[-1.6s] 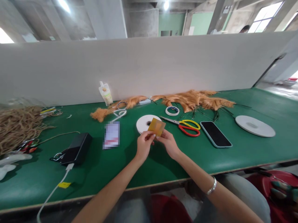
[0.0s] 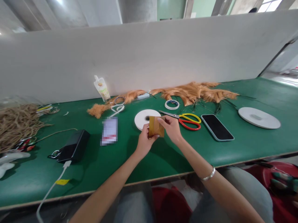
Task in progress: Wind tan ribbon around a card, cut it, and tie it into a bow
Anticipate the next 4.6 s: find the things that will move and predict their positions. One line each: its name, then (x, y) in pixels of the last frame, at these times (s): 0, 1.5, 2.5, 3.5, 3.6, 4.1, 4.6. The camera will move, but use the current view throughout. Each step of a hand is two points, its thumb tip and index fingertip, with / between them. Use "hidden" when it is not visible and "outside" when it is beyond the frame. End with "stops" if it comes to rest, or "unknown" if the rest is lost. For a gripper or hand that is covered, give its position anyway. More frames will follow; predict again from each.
brown cardboard card: (156, 126) (156, 126) (153, 138) (151, 150) (151, 151) (153, 150) (151, 147)
tan ribbon: (157, 126) (157, 125) (153, 140) (151, 150) (151, 150) (153, 150) (151, 147)
left hand: (159, 135)/(153, 126) (160, 136)/(156, 135) (152, 141)/(153, 131) (149, 138)/(153, 131) (149, 140)/(154, 130) (150, 140)/(153, 130) (148, 138)/(151, 129)
right hand: (158, 118)/(159, 123) (159, 118)/(159, 121) (151, 129)/(154, 133) (147, 140)/(147, 141) (147, 140)/(148, 141) (149, 137)/(151, 140) (154, 140)/(145, 140)

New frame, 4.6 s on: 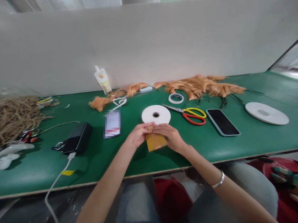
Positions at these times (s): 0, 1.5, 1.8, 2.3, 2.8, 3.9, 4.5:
brown cardboard card: (156, 141) (151, 143) (151, 143) (151, 142) (143, 138) (134, 155) (140, 152)
white ribbon spool: (156, 115) (156, 115) (156, 115) (156, 115) (162, 120) (158, 119) (140, 115)
tan ribbon: (156, 141) (150, 141) (151, 141) (150, 141) (142, 138) (132, 154) (139, 151)
left hand: (153, 132)/(156, 123) (151, 132)/(155, 118) (151, 132)/(154, 118) (151, 131)/(155, 119) (143, 128)/(144, 115) (135, 134)/(134, 120) (141, 134)/(142, 121)
right hand: (160, 134)/(150, 134) (152, 150)/(153, 149) (151, 150)/(152, 148) (149, 147)/(152, 152) (159, 135)/(160, 128) (150, 129)/(155, 122) (166, 127)/(155, 127)

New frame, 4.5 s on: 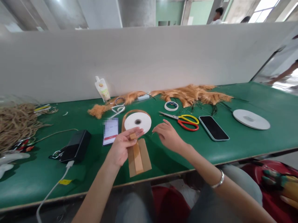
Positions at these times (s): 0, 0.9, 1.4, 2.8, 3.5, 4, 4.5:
brown cardboard card: (139, 157) (144, 154) (145, 153) (149, 147) (149, 150) (149, 149) (150, 144)
tan ribbon: (137, 156) (144, 155) (145, 152) (148, 146) (148, 150) (147, 149) (150, 143)
left hand: (139, 140)/(140, 128) (147, 147)/(148, 134) (138, 133)/(148, 132) (147, 138)/(152, 138) (150, 139)/(152, 131) (147, 136)/(149, 129) (151, 137)/(155, 136)
right hand: (162, 133)/(152, 133) (149, 151)/(143, 154) (146, 155)/(148, 157) (149, 149)/(148, 149) (148, 153)/(154, 154) (155, 142)/(148, 144) (153, 144)/(150, 145)

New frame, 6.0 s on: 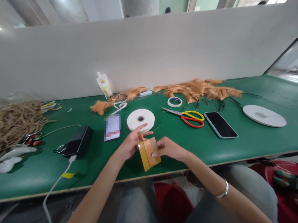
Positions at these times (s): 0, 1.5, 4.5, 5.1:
brown cardboard card: (149, 154) (144, 162) (144, 157) (145, 156)
tan ribbon: (150, 153) (144, 161) (144, 155) (144, 154)
left hand: (149, 141)/(147, 124) (143, 147)/(142, 136) unknown
right hand: (151, 159)/(153, 156) (151, 149)/(146, 143) (142, 153)/(141, 152) (143, 153)/(143, 153)

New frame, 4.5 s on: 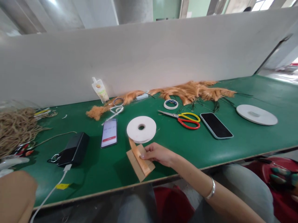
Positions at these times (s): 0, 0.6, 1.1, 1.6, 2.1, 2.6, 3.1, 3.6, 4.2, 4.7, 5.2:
brown cardboard card: (141, 162) (142, 162) (141, 161) (142, 161) (141, 161) (150, 155) (154, 140) (146, 146) (142, 142) (140, 144) (140, 146)
tan ribbon: (141, 160) (141, 160) (142, 160) (141, 159) (141, 159) (150, 157) (153, 141) (145, 146) (142, 142) (140, 144) (140, 146)
right hand: (139, 158)/(138, 158) (140, 159)/(140, 158) (141, 158)/(140, 158) (140, 158)/(139, 159) (139, 157)/(138, 158) (146, 151)/(147, 152) (150, 137)/(152, 139) (145, 139)/(146, 144) (147, 140)/(142, 140) (142, 143)/(145, 145) (144, 139)/(143, 137)

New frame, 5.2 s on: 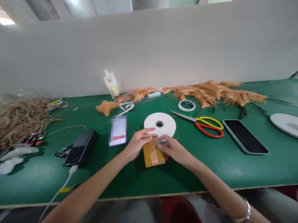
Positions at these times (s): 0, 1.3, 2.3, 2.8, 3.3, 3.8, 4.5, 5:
brown cardboard card: (154, 152) (156, 156) (152, 162) (154, 155) (158, 147) (156, 156) (157, 146) (154, 152)
tan ribbon: (153, 153) (156, 156) (151, 161) (153, 155) (158, 147) (155, 156) (157, 146) (154, 152)
left hand: (154, 138)/(155, 129) (159, 141)/(158, 130) (158, 150)/(159, 143) (156, 142)/(158, 132) (160, 138)/(163, 138) (159, 140)/(161, 131) (155, 134)/(158, 132) (157, 137)/(157, 128)
right hand: (158, 145)/(157, 142) (155, 158)/(156, 161) (189, 125)/(181, 124) (163, 152)/(155, 152) (161, 149)/(159, 149) (157, 156)/(157, 145) (161, 148)/(158, 150) (157, 153)/(157, 146)

